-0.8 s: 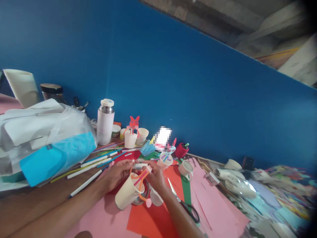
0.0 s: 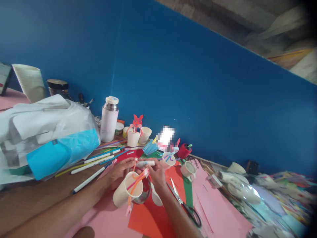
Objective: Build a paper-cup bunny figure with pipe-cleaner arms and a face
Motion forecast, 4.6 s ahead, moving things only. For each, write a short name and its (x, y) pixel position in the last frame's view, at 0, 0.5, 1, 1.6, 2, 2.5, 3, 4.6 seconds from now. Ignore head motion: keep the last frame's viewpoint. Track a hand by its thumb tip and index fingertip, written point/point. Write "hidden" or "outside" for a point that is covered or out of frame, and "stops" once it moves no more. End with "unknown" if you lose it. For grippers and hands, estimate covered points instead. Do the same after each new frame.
paper cup with pipe-cleaner arms: (127, 188) (124, 188) (126, 191) (129, 186) (132, 187) (131, 187) (131, 188) (121, 195)
white glue stick: (146, 163) (148, 164) (143, 162) (137, 160) (137, 159) (137, 160) (138, 160) (148, 162)

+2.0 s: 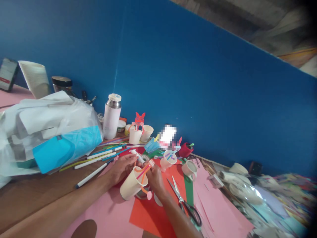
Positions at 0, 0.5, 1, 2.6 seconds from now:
paper cup with pipe-cleaner arms: (133, 183) (132, 183) (133, 184) (123, 191)
white glue stick: (139, 157) (139, 158) (139, 158) (149, 160)
left hand: (137, 158)/(138, 160) (137, 159)/(138, 160) (137, 159)/(138, 161) (139, 168)/(139, 172)
right hand: (147, 167)/(146, 171) (145, 166)/(145, 168) (145, 165)/(144, 164) (153, 160)/(149, 157)

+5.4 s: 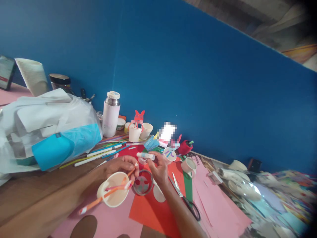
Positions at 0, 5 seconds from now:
paper cup with pipe-cleaner arms: (115, 190) (124, 181)
white glue stick: (146, 156) (139, 165)
pink spotted paper cutout: (142, 184) (152, 172)
left hand: (135, 167)/(136, 167) (138, 160)/(143, 161)
right hand: (149, 159)/(149, 154) (159, 177)/(160, 166)

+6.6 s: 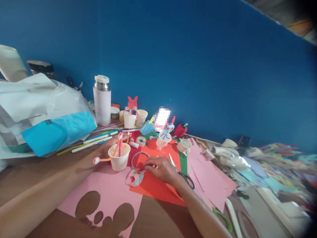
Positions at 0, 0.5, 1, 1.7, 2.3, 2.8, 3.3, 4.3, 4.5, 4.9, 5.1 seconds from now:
paper cup with pipe-cleaner arms: hidden hidden (120, 165) (123, 163) (125, 162) (124, 161) (126, 159) (129, 154) (130, 161) stops
paper bunny face cutout: hidden (157, 169) (155, 169) (149, 150) (142, 143) (144, 143) (146, 144) (151, 138) (152, 137) (150, 137) (148, 137)
right hand: (149, 165)/(145, 167) (159, 167)/(163, 166) (160, 165)/(163, 167) (153, 148)/(155, 153) (143, 144)/(144, 143) (145, 143)/(148, 139) (147, 144)/(147, 142) (151, 138)/(150, 136) (152, 137)/(151, 134) (150, 137)/(149, 133) (148, 137)/(148, 137)

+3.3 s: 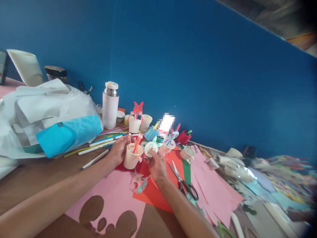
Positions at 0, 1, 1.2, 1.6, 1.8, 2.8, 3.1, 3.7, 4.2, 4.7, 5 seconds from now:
paper cup with pipe-cleaner arms: (131, 164) (133, 160) (135, 166) (136, 167) (136, 168) (132, 176) stops
paper bunny face cutout: (151, 149) (156, 144) (157, 143) (156, 143) (153, 143) (148, 146) stops
right hand: (152, 150)/(151, 148) (157, 145)/(156, 142) (158, 143)/(157, 140) (156, 143)/(155, 139) (154, 143)/(153, 143) (147, 146)/(150, 148) (146, 147)/(148, 148) (149, 144)/(150, 150) (148, 145)/(148, 149) (147, 146)/(150, 151) (147, 146)/(149, 152)

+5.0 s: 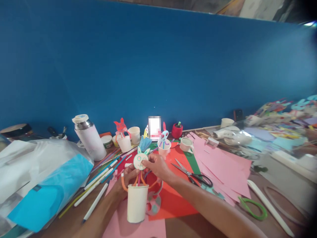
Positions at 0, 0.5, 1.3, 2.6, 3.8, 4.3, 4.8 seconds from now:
paper cup with pipe-cleaner arms: (137, 202) (137, 204) (140, 208) (140, 209) (139, 203) stops
left hand: (141, 171)/(145, 161) (142, 172)/(145, 161) (141, 177)/(146, 168) (143, 175)/(149, 167) (143, 171)/(143, 169) (142, 171)/(140, 175) unknown
right hand: (143, 161)/(147, 166) (141, 166)/(141, 165) (143, 171)/(142, 170) (142, 171)/(141, 169) (143, 168)/(142, 166) stops

